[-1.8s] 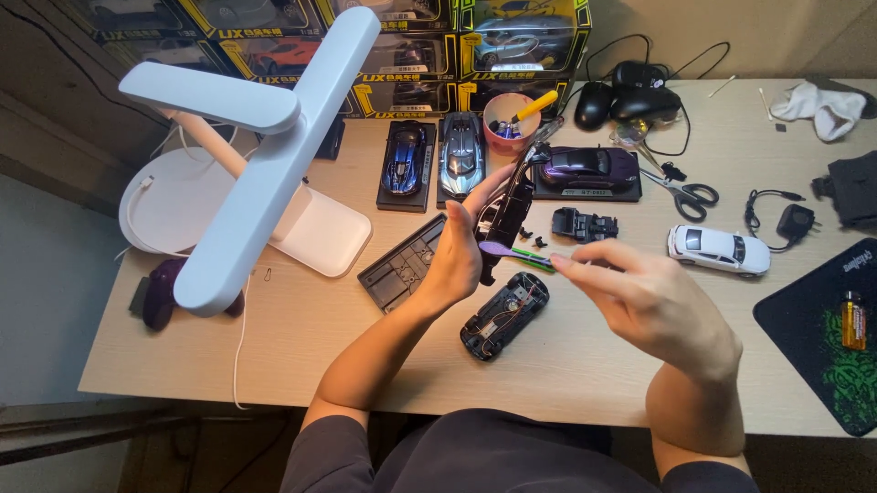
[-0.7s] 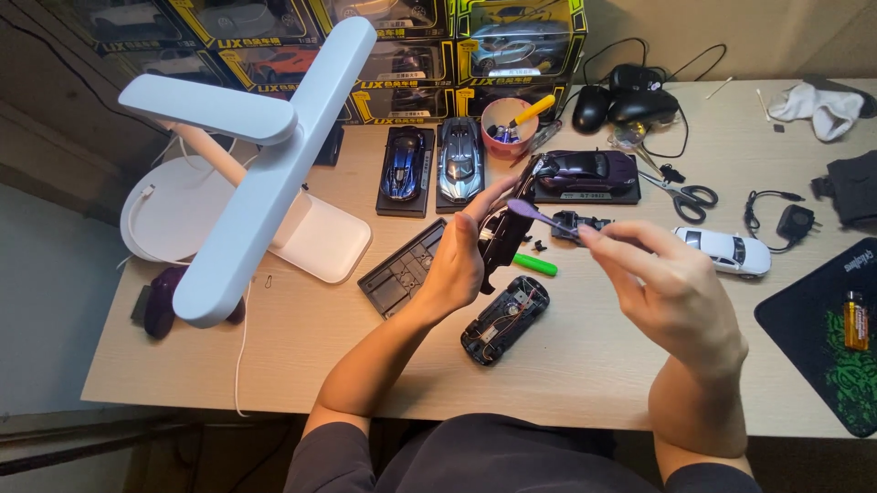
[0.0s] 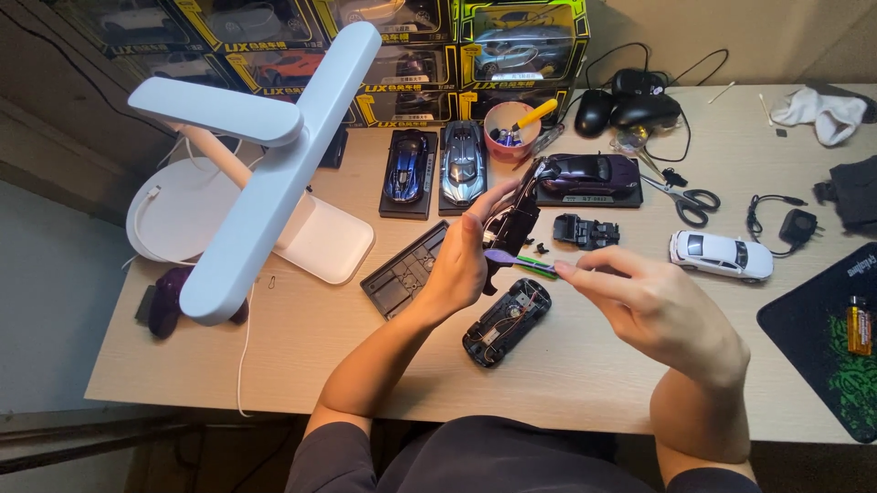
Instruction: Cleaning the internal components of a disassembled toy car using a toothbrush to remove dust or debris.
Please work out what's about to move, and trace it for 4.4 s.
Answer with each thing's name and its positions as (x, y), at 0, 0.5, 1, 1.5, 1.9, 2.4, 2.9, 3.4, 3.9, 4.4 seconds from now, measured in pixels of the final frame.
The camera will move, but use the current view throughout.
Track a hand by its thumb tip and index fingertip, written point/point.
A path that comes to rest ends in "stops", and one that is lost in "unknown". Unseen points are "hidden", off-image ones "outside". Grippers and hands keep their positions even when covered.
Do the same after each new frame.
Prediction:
purple and gray toothbrush: (562, 271) (566, 265) (565, 268) (578, 262) (595, 236) (606, 224) (607, 223) (597, 243) (595, 248) (601, 236)
left hand: (466, 219)/(516, 181) (470, 219)/(519, 183) (470, 219)/(517, 183) (481, 223)/(525, 190) (533, 239)/(517, 186) stops
right hand: (580, 292)/(559, 265) (585, 284)/(563, 261) (582, 288)/(563, 263) (595, 286)/(578, 255) (609, 260)/(599, 229) (617, 248)/(609, 223) (623, 242)/(612, 220) (610, 261)/(598, 237) (611, 267)/(598, 241) (612, 258)/(602, 238)

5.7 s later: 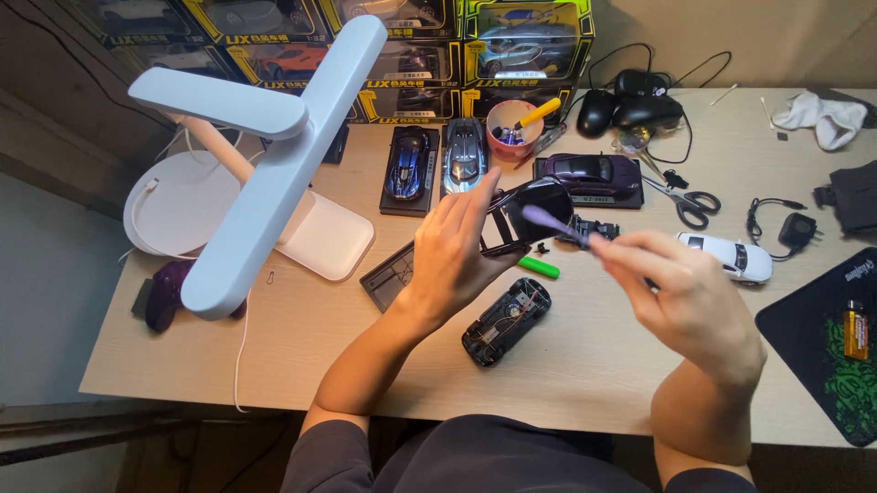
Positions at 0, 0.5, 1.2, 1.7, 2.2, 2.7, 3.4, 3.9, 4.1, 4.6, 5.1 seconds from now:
purple and gray toothbrush: (593, 242) (644, 278) (661, 309) (641, 304) stops
black toy car body shell: (519, 219) (421, 212) (467, 308) (338, 349) (331, 322) (332, 322) (325, 331) stops
black toy car seat insert: (591, 231) (591, 231) (591, 231) (591, 231) (591, 231) (591, 231) (591, 231) (585, 235) (545, 255) (513, 315) (513, 318)
left hand: (536, 254)/(492, 169) (441, 243)/(404, 179) (487, 331)/(459, 279) (352, 375)/(330, 329) (343, 342)/(315, 321) (355, 343)/(316, 306) (582, 253)/(605, 220) (575, 249)/(578, 231) (544, 275)/(540, 246) (523, 335)/(505, 317) (518, 344)/(504, 317)
right hand: (606, 268)/(590, 235) (662, 282)/(644, 268) (664, 318)/(665, 307) (647, 315)/(649, 302) (642, 315)/(648, 304) stops

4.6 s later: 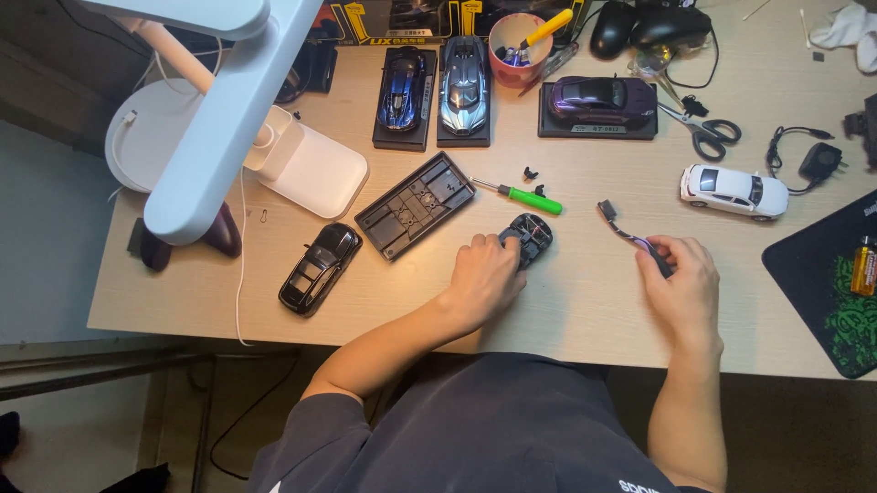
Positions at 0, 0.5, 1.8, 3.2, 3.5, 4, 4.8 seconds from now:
black toy car seat insert: (511, 251) (510, 252) (519, 161) (539, 154) (540, 157) stops
toy car chassis with wheels and wires: (515, 251) (515, 251) (519, 153) (542, 146) (542, 148) (534, 154) (539, 155)
left hand: (522, 273)/(504, 255) (516, 282)/(503, 255) (519, 195)/(496, 163) (520, 138)/(521, 143) (523, 142)/(520, 147) (525, 124)/(518, 153) (526, 119)/(521, 151)
right hand: (642, 254)/(650, 242) (643, 255)/(650, 246) (541, 181)/(550, 152) (560, 120)/(558, 144) (564, 118)/(563, 145) (554, 115)/(548, 145) (562, 124)/(561, 147)

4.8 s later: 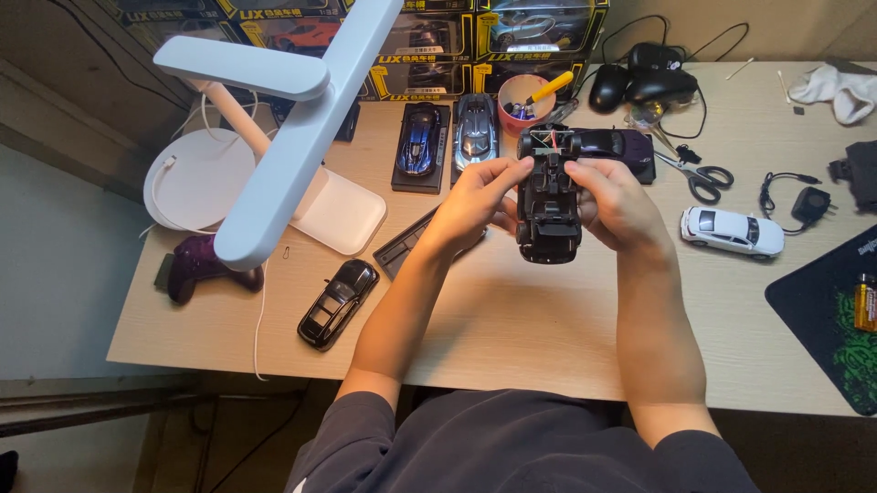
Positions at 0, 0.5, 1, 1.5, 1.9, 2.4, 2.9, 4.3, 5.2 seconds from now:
black toy car seat insert: (550, 200) (547, 204) (560, 188) (559, 168) (561, 171) (560, 172) (563, 173) (567, 208) (566, 210)
toy car chassis with wheels and wires: (548, 193) (547, 195) (557, 181) (551, 159) (548, 163) (549, 165) (552, 166) (567, 199) (566, 201)
left hand: (536, 162)/(532, 190) (536, 168)/(524, 192) (544, 165)/(535, 181) (527, 155)/(539, 147) (540, 180)/(542, 158) (545, 187)/(543, 150) (543, 192)/(547, 147) (557, 189)/(564, 186) (562, 188)/(565, 188)
right hand: (566, 167)/(567, 187) (554, 176)/(562, 190) (580, 145)/(566, 152) (578, 183)/(584, 140) (582, 188)/(579, 159) (588, 190)/(580, 173) (590, 206)/(583, 189) (586, 170)/(581, 191) (582, 171)/(581, 200)

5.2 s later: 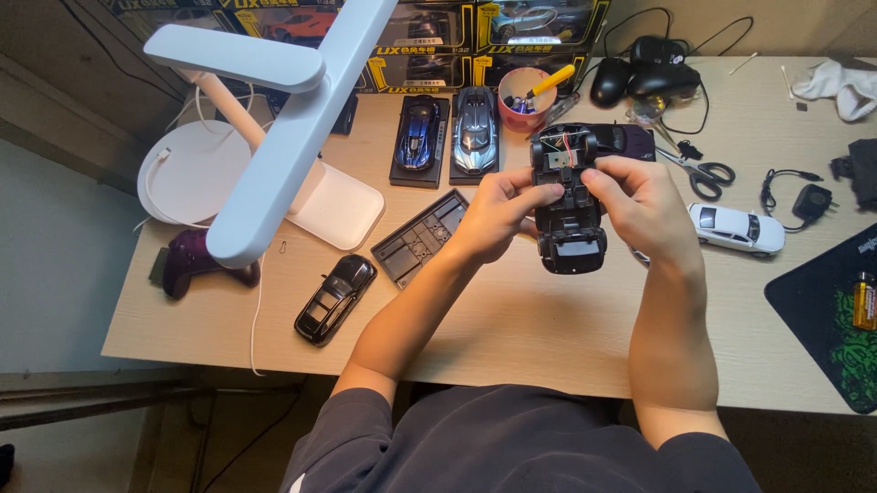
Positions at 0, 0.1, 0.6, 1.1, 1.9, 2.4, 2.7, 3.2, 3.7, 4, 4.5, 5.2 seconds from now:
black toy car seat insert: (567, 208) (567, 208) (567, 208) (567, 208) (560, 189) (561, 186) (560, 188) (563, 180) (563, 194) (563, 198) (564, 190) (526, 290)
toy car chassis with wheels and wires: (567, 199) (567, 199) (568, 198) (567, 199) (558, 181) (559, 178) (560, 178) (563, 172) (563, 184) (562, 189) (556, 180) (521, 282)
left hand: (564, 186)/(567, 186) (564, 185)/(567, 187) (564, 185)/(568, 185) (563, 188)/(567, 187) (555, 201)/(559, 164) (550, 191)/(559, 161) (544, 194)/(557, 166) (550, 188)/(558, 153) (544, 184)/(558, 168) (544, 176)/(556, 173) (547, 178)/(553, 171) (374, 313)/(324, 272)
right hand: (584, 168)/(583, 198) (583, 169)/(583, 199) (584, 169)/(584, 201) (587, 170)/(583, 197) (575, 188)/(557, 158) (582, 180)/(567, 153) (583, 184)/(571, 154) (591, 181)/(576, 149) (593, 173)/(575, 172) (586, 170)/(575, 174) (566, 228)/(585, 167) (515, 315)/(541, 275)

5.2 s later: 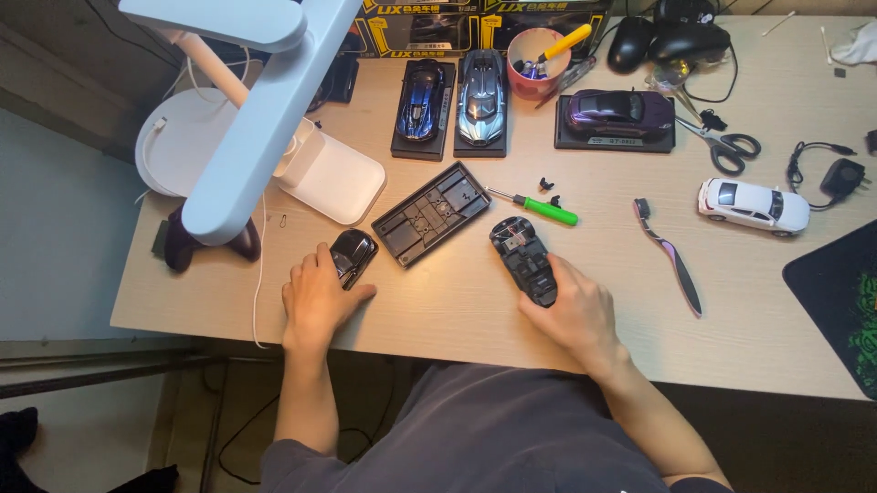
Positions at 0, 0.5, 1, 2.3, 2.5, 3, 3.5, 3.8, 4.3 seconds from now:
black toy car body shell: (343, 267) (331, 269) (494, 270) (513, 264) (512, 261) (512, 257) (541, 233) (529, 245) (545, 175)
black toy car seat insert: (530, 270) (518, 279) (517, 290) hidden hidden hidden hidden hidden hidden
toy car chassis with wheels and wires: (525, 262) (516, 271) (516, 282) hidden hidden hidden (530, 257) (521, 265) (547, 198)
left hand: (374, 291)/(323, 249) (349, 285)/(310, 267) (510, 288)/(470, 265) (525, 283)/(494, 235) (525, 279)/(490, 233) (516, 280)/(497, 223) (532, 275)/(535, 208) (531, 281)/(540, 203) (514, 205)/(526, 162)
right hand: (518, 295)/(547, 254) (496, 318)/(536, 263) (498, 332)/(523, 282) (533, 341)/(547, 297) (534, 341)/(548, 298) (535, 340)/(546, 297) (543, 269)/(598, 192) (549, 256)/(539, 231) (561, 184)/(580, 153)

